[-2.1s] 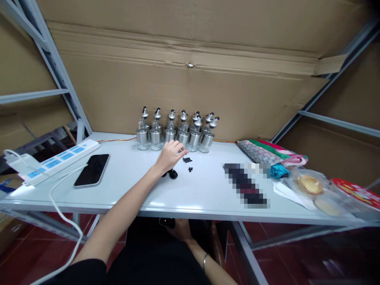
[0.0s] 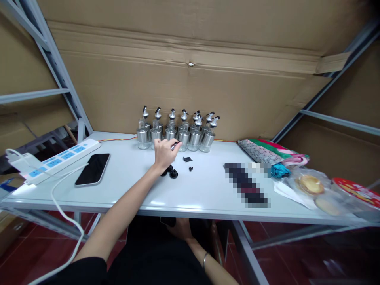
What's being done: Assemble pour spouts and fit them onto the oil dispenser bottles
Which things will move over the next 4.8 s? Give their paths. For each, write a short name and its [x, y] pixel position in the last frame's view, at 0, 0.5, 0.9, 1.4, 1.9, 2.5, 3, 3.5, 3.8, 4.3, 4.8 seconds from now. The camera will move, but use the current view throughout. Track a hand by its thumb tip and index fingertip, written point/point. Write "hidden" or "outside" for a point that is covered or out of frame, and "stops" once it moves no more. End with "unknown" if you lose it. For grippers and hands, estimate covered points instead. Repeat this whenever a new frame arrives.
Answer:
silver metal pour spout: [173, 147] [171, 143] [166, 145] [171, 145] [176, 143] [172, 142] [172, 140] [170, 137] [170, 137] [172, 139] [173, 143]
black spout nozzle tip: [176, 143] [171, 140] [166, 137] [172, 138] [175, 137] [171, 138] [170, 137] [167, 134] [167, 134] [170, 136] [180, 138]
left hand: [180, 143]/[178, 147] [172, 134]/[174, 136] [167, 135]/[169, 138] [174, 135]/[173, 136] [179, 140]/[177, 134] [177, 143]/[174, 135] [175, 142]/[174, 133] [173, 140]/[169, 131] [173, 140]/[169, 131] [175, 142]/[172, 131] unknown
right hand: [168, 222]/[169, 213] [168, 222]/[169, 213] [168, 223]/[169, 213] [168, 222]/[169, 212] [168, 222]/[170, 212] [168, 222]/[170, 212] [167, 222]/[170, 212] [168, 223]/[170, 213] [168, 223]/[169, 213] [159, 229]/[159, 221] [178, 159]/[178, 152]

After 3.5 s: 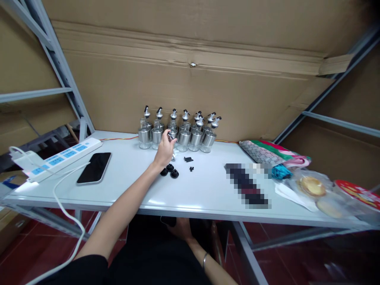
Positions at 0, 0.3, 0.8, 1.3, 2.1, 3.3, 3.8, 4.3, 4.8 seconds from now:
silver metal pour spout: [172, 137] [171, 137] [173, 139] [174, 143] [177, 149] [178, 149] [179, 150] [179, 148] [181, 146]
black spout nozzle tip: [169, 134] [168, 134] [171, 136] [181, 138] [195, 141] [191, 160] [189, 159] hidden hidden
small black spout lever: [170, 139] [169, 139] hidden hidden hidden hidden hidden hidden [182, 144]
right hand: [168, 222]/[170, 212] [168, 222]/[169, 213] [159, 229]/[159, 220] [179, 159]/[179, 152] [195, 140]/[197, 150] [193, 161]/[194, 165] [192, 157]/[191, 162] [185, 150]/[184, 156] [185, 146]/[184, 147]

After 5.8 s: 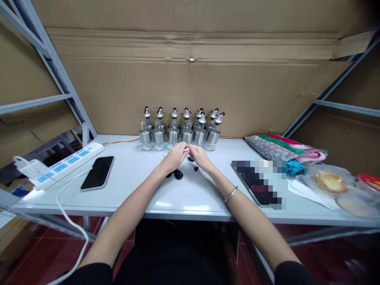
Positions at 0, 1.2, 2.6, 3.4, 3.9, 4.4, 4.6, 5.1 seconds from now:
small black spout lever: hidden [184, 147] [192, 146] [194, 165] [195, 168] [196, 168] [196, 169] hidden
left hand: [188, 151]/[189, 152] [184, 152]/[183, 146] [183, 149]/[184, 151] [183, 150]/[184, 152] [183, 150]/[184, 152] [183, 150]/[184, 152] [184, 149]/[183, 151] [185, 144]/[180, 144]
right hand: [187, 144]/[192, 154] [186, 149]/[184, 150] [189, 143]/[194, 152] [196, 165]/[194, 167] [192, 170]/[196, 168] [191, 167]/[197, 167] [190, 151]/[192, 155] [191, 145]/[191, 146]

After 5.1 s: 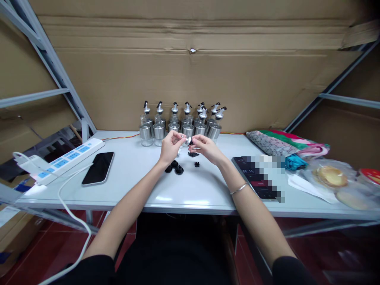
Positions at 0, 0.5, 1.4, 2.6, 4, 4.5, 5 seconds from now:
silver metal pour spout: [186, 141] [179, 141] [179, 142] [179, 145] [182, 149] [185, 146] [185, 147]
round black spout base: [191, 141] [183, 139] [183, 141] [183, 142] [186, 148] stops
left hand: [186, 139]/[180, 139] [181, 140]/[182, 137] [184, 145]/[184, 138] [186, 148]/[181, 143] [189, 143]/[185, 150] [189, 147]/[187, 143] [191, 152]/[187, 148]
right hand: [191, 139]/[191, 141] [183, 128]/[184, 142] [184, 139]/[184, 138] [182, 136]/[187, 148] [187, 135]/[192, 150] [187, 132]/[191, 149] [188, 137]/[188, 151]

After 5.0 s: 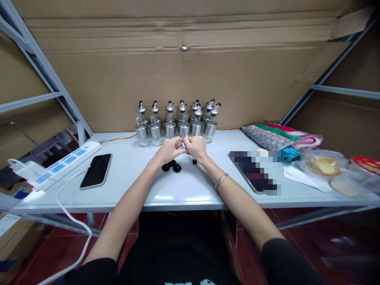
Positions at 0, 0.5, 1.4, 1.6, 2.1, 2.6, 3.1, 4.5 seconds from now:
left hand: [188, 149]/[184, 146] [188, 146]/[177, 152] [186, 147]/[184, 138] [186, 146]/[184, 140] [187, 149]/[184, 151] [184, 149]/[181, 155] [186, 147]/[187, 151] [191, 146]/[186, 152]

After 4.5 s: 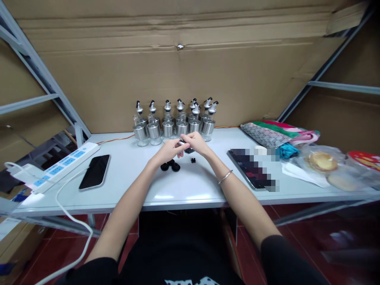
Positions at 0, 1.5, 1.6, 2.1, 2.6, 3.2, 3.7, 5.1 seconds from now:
silver metal pour spout: [180, 143] [172, 136] [171, 136] [168, 136] [169, 138] [168, 136] [168, 137] [168, 146]
round black spout base: [183, 142] [177, 136] [177, 136] [175, 136] [175, 137] [175, 135] [179, 136] [174, 163]
left hand: [189, 145]/[184, 151] [180, 141]/[176, 135] [179, 139]/[176, 135] [174, 135]/[172, 138] [177, 140]/[175, 136] [176, 140]/[174, 135] [172, 138]/[169, 134] [171, 145]/[170, 147]
right hand: [180, 135]/[189, 146] [179, 136]/[179, 135] [178, 137]/[179, 134] [175, 140]/[177, 134] [175, 140]/[176, 137] [177, 141]/[179, 135] [179, 142]/[180, 136] [170, 173]/[173, 163]

